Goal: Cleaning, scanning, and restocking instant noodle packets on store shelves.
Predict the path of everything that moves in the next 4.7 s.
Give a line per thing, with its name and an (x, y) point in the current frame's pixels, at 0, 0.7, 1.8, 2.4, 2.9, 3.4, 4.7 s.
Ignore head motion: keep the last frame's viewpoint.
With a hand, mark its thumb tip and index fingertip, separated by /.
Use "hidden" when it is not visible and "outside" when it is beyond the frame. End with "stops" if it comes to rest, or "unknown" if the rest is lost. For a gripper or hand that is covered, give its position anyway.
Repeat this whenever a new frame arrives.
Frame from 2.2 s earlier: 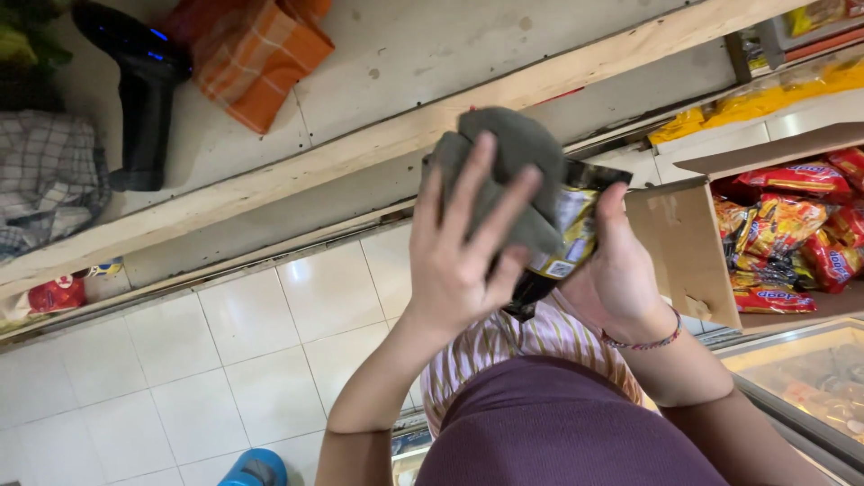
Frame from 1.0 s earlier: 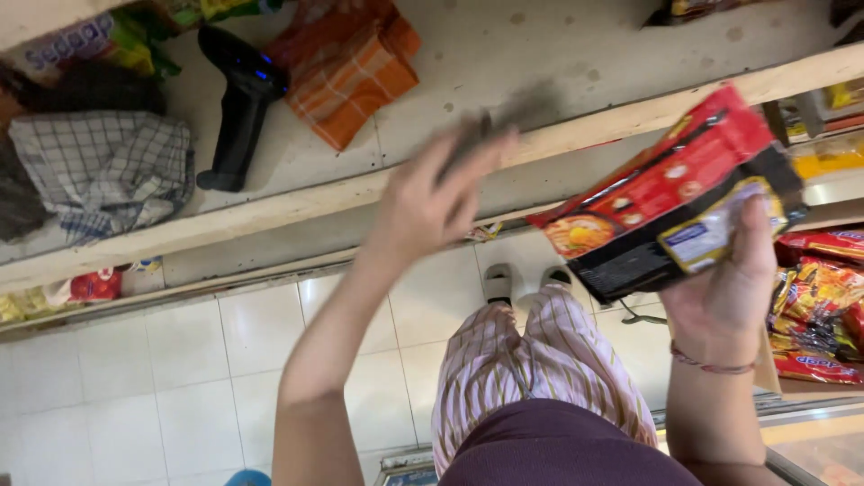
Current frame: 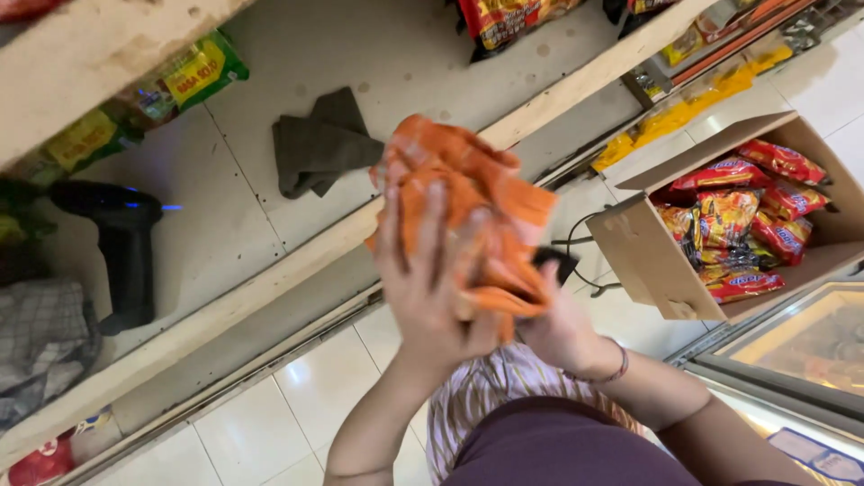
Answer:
orange plaid cloth: (462, 219) (440, 304) (507, 325) (472, 348) (276, 208) (334, 167) (334, 167)
black barcode scanner: (121, 240) (121, 240) (121, 240) (121, 240) (121, 240) (121, 240) (466, 419)
red and black noodle packet: (553, 265) (545, 243) (540, 207) (493, 242) (500, 203) (436, 293) (475, 184)
left hand: (514, 302)/(489, 225) (523, 353)/(506, 327) (540, 337)/(550, 319) (492, 372)/(516, 368) (391, 263)/(362, 196) (378, 299)/(367, 263) outside/(447, 404)
right hand: (551, 272)/(490, 287) (647, 233)/(575, 200) (568, 253)/(524, 240) (551, 216)/(495, 193) (587, 180)/(526, 142) (523, 287)/(457, 204) (557, 169)/(499, 154)

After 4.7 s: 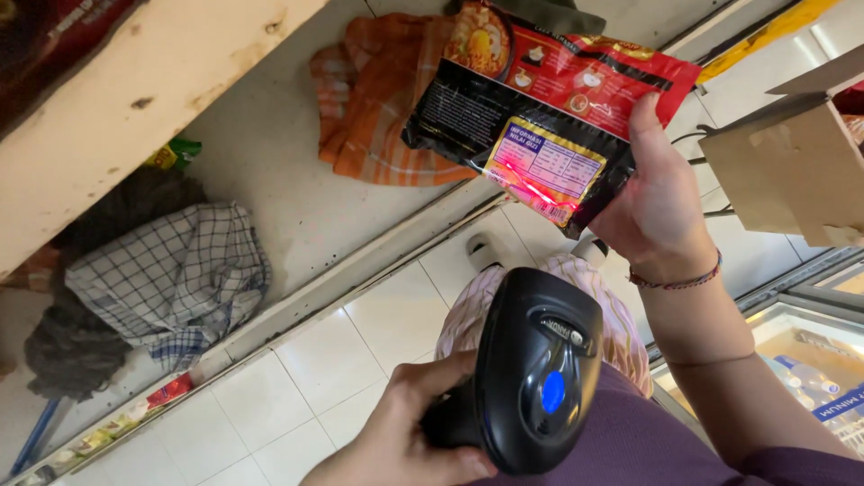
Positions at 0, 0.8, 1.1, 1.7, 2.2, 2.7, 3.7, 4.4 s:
black barcode scanner: (527, 375) (422, 292) (236, 145) outside stops
red and black noodle packet: (543, 115) (562, 107) (571, 118) (488, 123) (497, 23) (459, 16) hidden hidden
red and black noodle packet: (802, 225) (802, 225) (802, 225) (802, 225) (802, 225) (802, 225) (741, 134) (755, 126)
left hand: (493, 464)/(504, 356) (432, 368)/(389, 298) (275, 180)/(210, 168) (484, 197)/(402, 161) (466, 87)/(445, 51) (455, 60)/(429, 35) (698, 155)/(710, 127) (726, 142)/(707, 136)
right hand: (650, 93)/(574, 76) (670, 87)/(589, 71) (680, 113)/(603, 90) (625, 240)/(614, 110) (570, 21)/outside (534, 41)/outside (705, 181)/(732, 170) (730, 169)/(711, 177)

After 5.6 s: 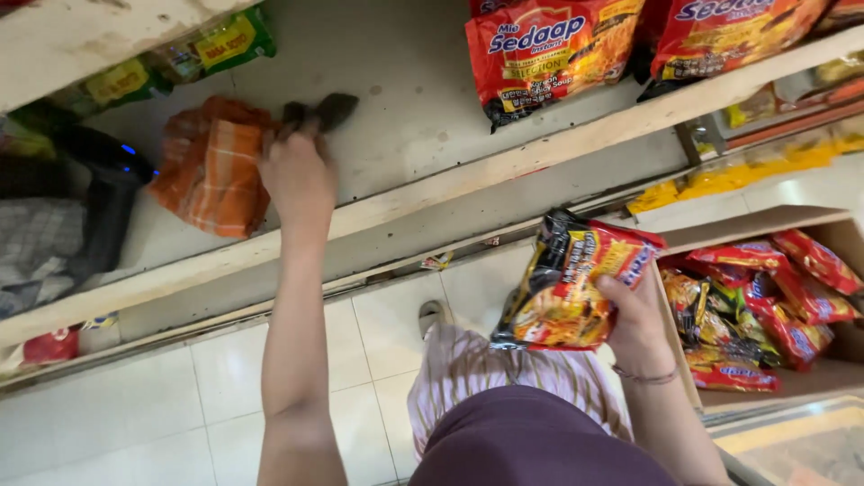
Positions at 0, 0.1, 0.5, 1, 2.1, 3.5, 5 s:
dark gray-green cloth: (319, 115) (338, 102) (622, 244) (708, 293) (599, 284) (511, 276) (492, 145)
red and black noodle packet: (578, 283) (570, 283) (678, 289) (779, 300) outside (525, 231) (609, 290)
left hand: (330, 145)/(319, 121) (333, 141)/(328, 119) (613, 303)/(647, 239) (710, 359)/(753, 317) (606, 320)/(619, 277) (533, 318)/(560, 280) (466, 185)/(463, 112)
right hand: (601, 279)/(605, 239) (591, 282)/(590, 239) (639, 269)/(645, 253) (655, 323)/(688, 290) outside (593, 228)/(526, 237) (709, 279)/(665, 240)

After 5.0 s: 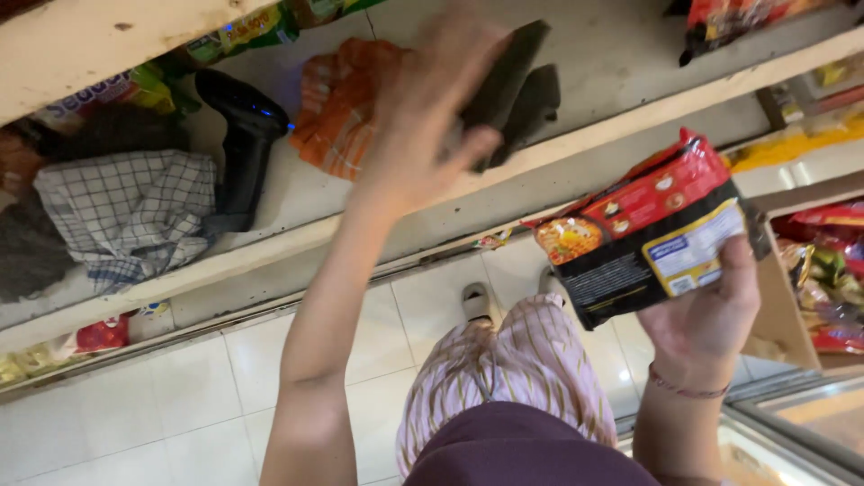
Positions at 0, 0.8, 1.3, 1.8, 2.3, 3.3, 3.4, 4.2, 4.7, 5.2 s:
orange plaid cloth: (344, 108) (524, 258) (440, 320) (493, 314) (524, 255) (386, 92) stops
black barcode scanner: (246, 138) (246, 138) (246, 138) (246, 138) (246, 138) (246, 138) (246, 138) (248, 90) (479, 328) (488, 368)
red and black noodle packet: (648, 232) (632, 296) (537, 242) (573, 244) (647, 264) (590, 188) (587, 206) (532, 162) (558, 150) (558, 150)
left hand: (485, 135)/(487, 49) (574, 330)/(573, 262) (527, 361)/(530, 335) (544, 350)/(574, 340) (608, 311)/(601, 239) (539, 253)/(575, 255) (530, 255)/(547, 220) (276, 133)/(221, 114) (467, 369)/(462, 323) (474, 413)/(472, 338)
right hand: (743, 236)/(695, 196) (608, 302)/(546, 258) (668, 240)/(586, 190) (617, 261)/(544, 235) (621, 248)/(562, 202) (716, 161)/(637, 117) (718, 173)/(611, 121) (572, 172)/(572, 149) (591, 157)/(596, 133) (593, 152)/(597, 127)

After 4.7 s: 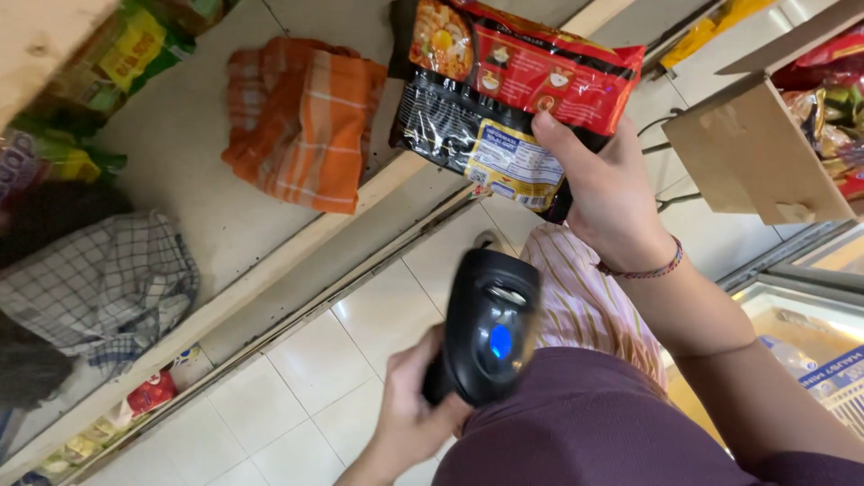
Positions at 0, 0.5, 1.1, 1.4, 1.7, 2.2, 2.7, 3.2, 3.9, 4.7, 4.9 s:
black barcode scanner: (483, 331) (504, 370) (164, 172) (84, 284) stops
red and black noodle packet: (513, 105) (514, 106) (508, 100) (519, 114) (438, 160) outside outside outside stops
red and black noodle packet: hidden hidden hidden hidden hidden hidden hidden outside (730, 121) (781, 80) outside
left hand: (481, 384)/(465, 332) (500, 429)/(478, 348) (214, 211)/(152, 202) (239, 187)/(164, 170) (557, 288)/(418, 172) (453, 74)/(409, 22) (438, 33)/(400, 30) (458, 171)/(421, 145) (696, 119)/(698, 93) (727, 140)/(750, 105) (805, 121)/(806, 58)
right hand: (546, 118)/(544, 86) (546, 114)/(543, 79) (546, 115)/(542, 84) (545, 149)/(553, 107) (598, 317)/(494, 211) (520, 13)/outside outside (720, 91)/(766, 41) (683, 165)/(702, 146) (752, 112)/(754, 102) (775, 180)/(787, 145)

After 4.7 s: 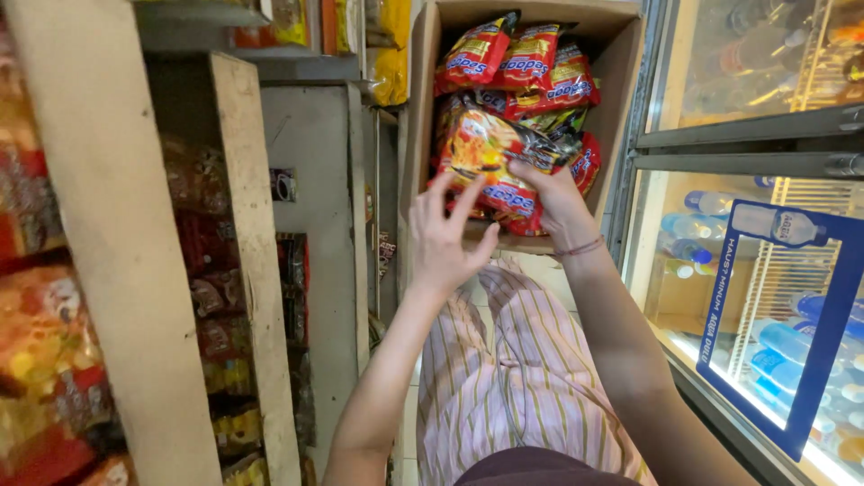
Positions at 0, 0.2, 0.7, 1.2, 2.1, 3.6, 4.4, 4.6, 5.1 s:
dark gray-green cloth: (82, 485) (82, 485) (82, 485) (151, 371) (370, 436) (420, 445) (400, 472) (343, 468) (454, 483)
red and black noodle packet: (493, 169) (534, 345) outside outside outside outside outside outside outside
left hand: (493, 230)/(490, 188) (502, 295)/(458, 215) outside outside outside outside outside outside outside
right hand: (510, 167)/(513, 142) (543, 306)/(538, 250) outside/(402, 471) outside outside outside outside outside outside

